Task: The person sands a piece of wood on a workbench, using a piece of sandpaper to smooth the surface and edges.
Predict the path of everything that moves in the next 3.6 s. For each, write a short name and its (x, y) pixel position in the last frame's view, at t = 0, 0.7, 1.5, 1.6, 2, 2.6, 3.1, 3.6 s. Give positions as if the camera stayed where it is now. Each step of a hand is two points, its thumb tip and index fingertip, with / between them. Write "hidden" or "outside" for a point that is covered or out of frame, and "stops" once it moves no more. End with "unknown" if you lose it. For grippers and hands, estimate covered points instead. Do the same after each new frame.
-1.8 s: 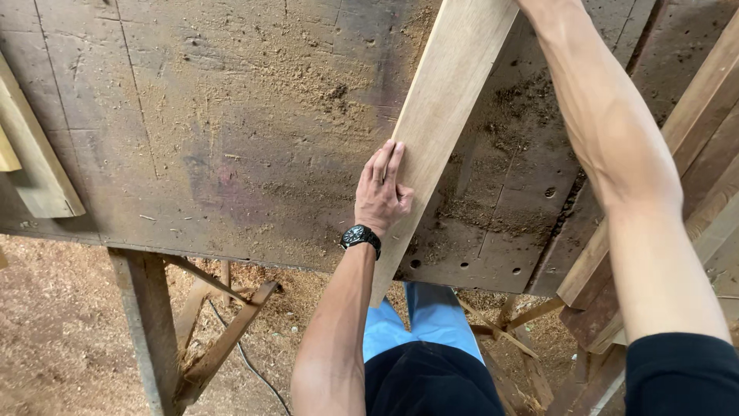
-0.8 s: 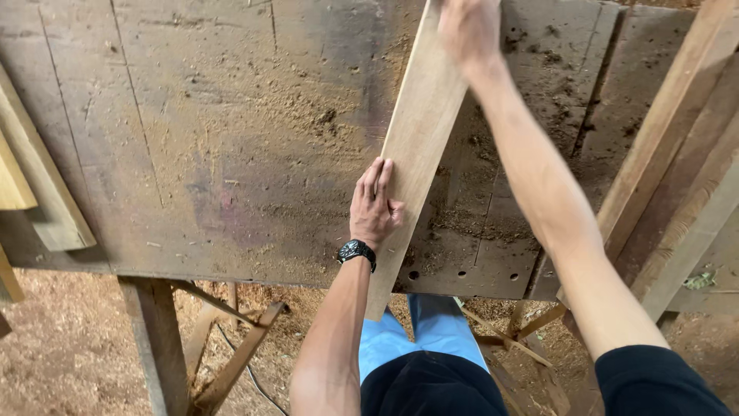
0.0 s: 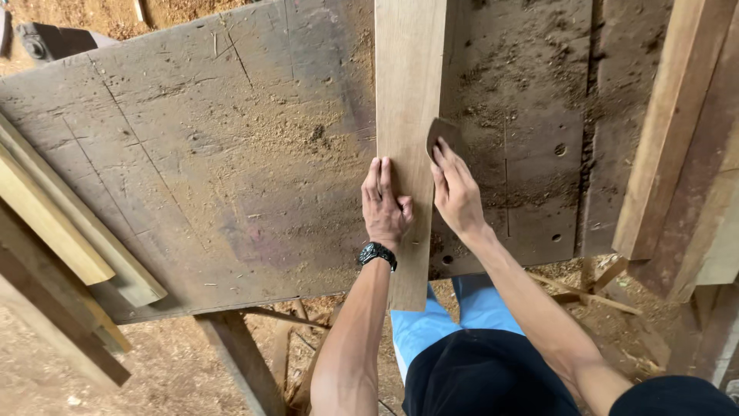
dark brown sandpaper piece: (442, 136) (443, 74) (446, 2) (447, 34) outside (457, 24) (442, 107) (445, 109)
right hand: (434, 169)/(436, 148) (427, 107)/(434, 79) (443, 6)/(436, 19) (436, 65)/(436, 39) (435, 3)/(432, 34) (444, 52)/(441, 27) (433, 140)/(434, 114) (437, 143)/(436, 117)

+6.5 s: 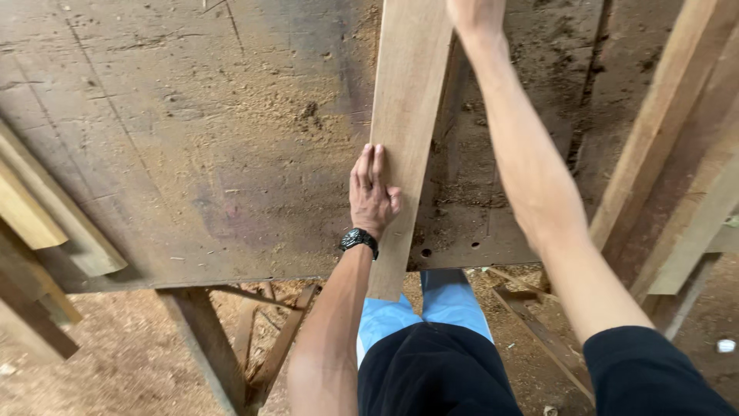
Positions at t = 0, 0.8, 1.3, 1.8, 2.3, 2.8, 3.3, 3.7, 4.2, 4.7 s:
dark brown sandpaper piece: hidden (445, 59) (439, 41) (443, 35) (447, 28) (445, 55) (437, 98) (418, 179) (421, 152) (424, 130)
right hand: outside (428, 78)/(432, 47) (421, 77)/(420, 52) (439, 12)/(431, 9) (437, 58)/(442, 28) (435, 93)/(437, 61) (426, 128)/(429, 102) (411, 206)/(413, 183) (412, 184)/(417, 160) (432, 84)/(433, 84)

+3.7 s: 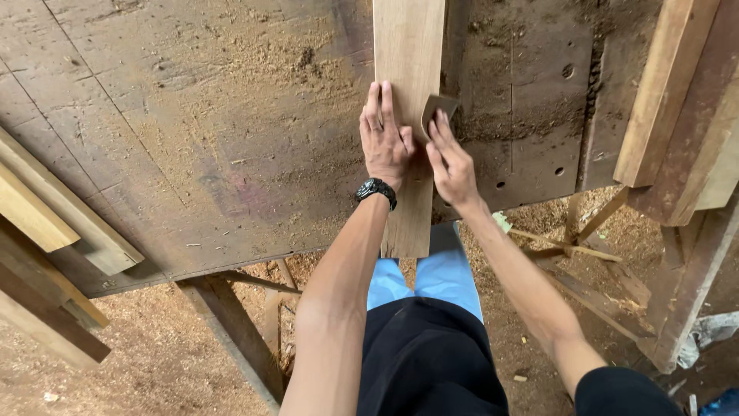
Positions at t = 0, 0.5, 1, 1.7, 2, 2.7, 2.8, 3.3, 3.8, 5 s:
dark brown sandpaper piece: (436, 113) (436, 82) (437, 54) (439, 10) (436, 78) outside outside outside (459, 57) (449, 89)
left hand: (404, 120)/(382, 83) (404, 118)/(381, 82) (400, 124)/(379, 81) (399, 114)/(378, 75) (403, 114)/(380, 74) (400, 114)/(380, 72) (403, 113)/(382, 73) stops
right hand: (432, 145)/(432, 119) (431, 119)/(432, 93) (440, 5)/(438, 11) (430, 47)/(428, 15) (427, 110)/(431, 82) outside outside outside (476, 60)/(461, 72) (433, 113)/(443, 90)

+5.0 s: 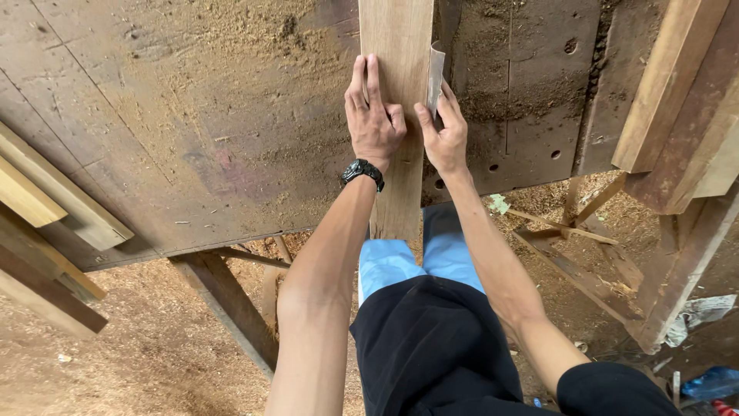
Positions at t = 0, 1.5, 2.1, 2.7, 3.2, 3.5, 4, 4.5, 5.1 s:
dark brown sandpaper piece: (435, 81) (430, 33) (429, 59) (426, 41) outside outside (424, 106) (432, 96) (432, 94)
right hand: (419, 105)/(430, 81) (420, 63)/(426, 28) (411, 96)/(413, 62) (413, 80)/(414, 49) (420, 35)/(413, 1) outside (415, 138)/(416, 113) (423, 127)/(424, 105) (422, 121)/(427, 94)

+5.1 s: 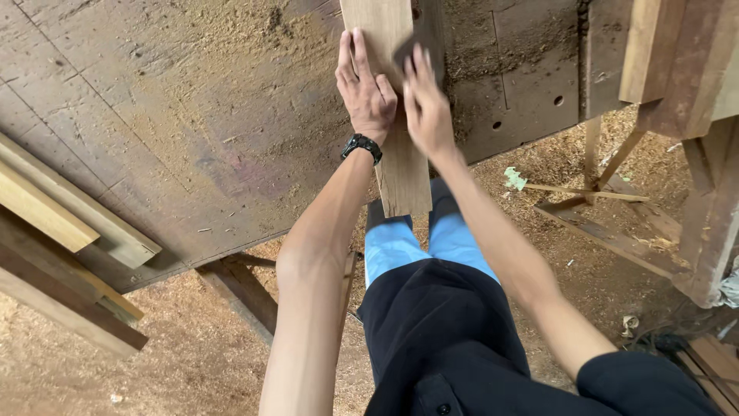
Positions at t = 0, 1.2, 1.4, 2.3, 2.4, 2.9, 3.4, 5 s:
dark brown sandpaper piece: (415, 58) (418, 41) (424, 109) outside outside outside outside hidden
left hand: (376, 74)/(353, 31) (362, 72)/(350, 30) (357, 61)/(347, 19) (354, 61)/(344, 7) (353, 62)/(342, 9) (349, 56)/(340, 4) (347, 52)/(339, 3) (352, 60)/(341, 6)
right hand: (410, 86)/(410, 60) (408, 81)/(408, 55) (417, 134)/(413, 112) outside outside outside outside outside

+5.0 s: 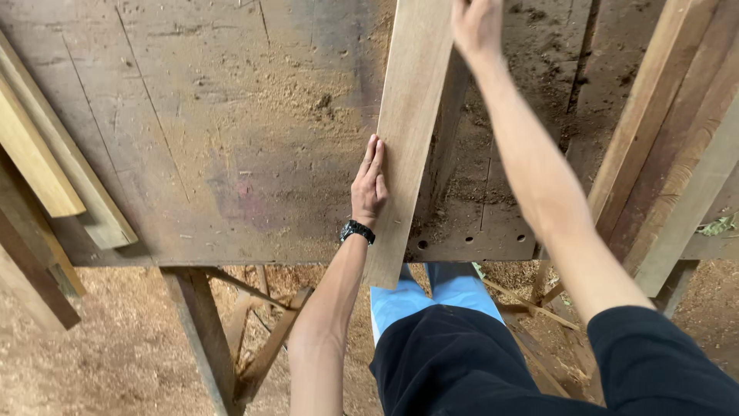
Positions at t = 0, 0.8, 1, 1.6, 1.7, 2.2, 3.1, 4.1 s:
dark brown sandpaper piece: hidden (431, 68) (417, 119) (415, 169) (420, 123) (416, 169) (462, 63) (429, 130)
right hand: (456, 1)/outside (427, 94)/(423, 79) (410, 140)/(410, 124) (405, 186)/(405, 170) (411, 149)/(412, 132) (405, 186)/(405, 170) (434, 77)/(433, 76) (426, 142)/(429, 123)

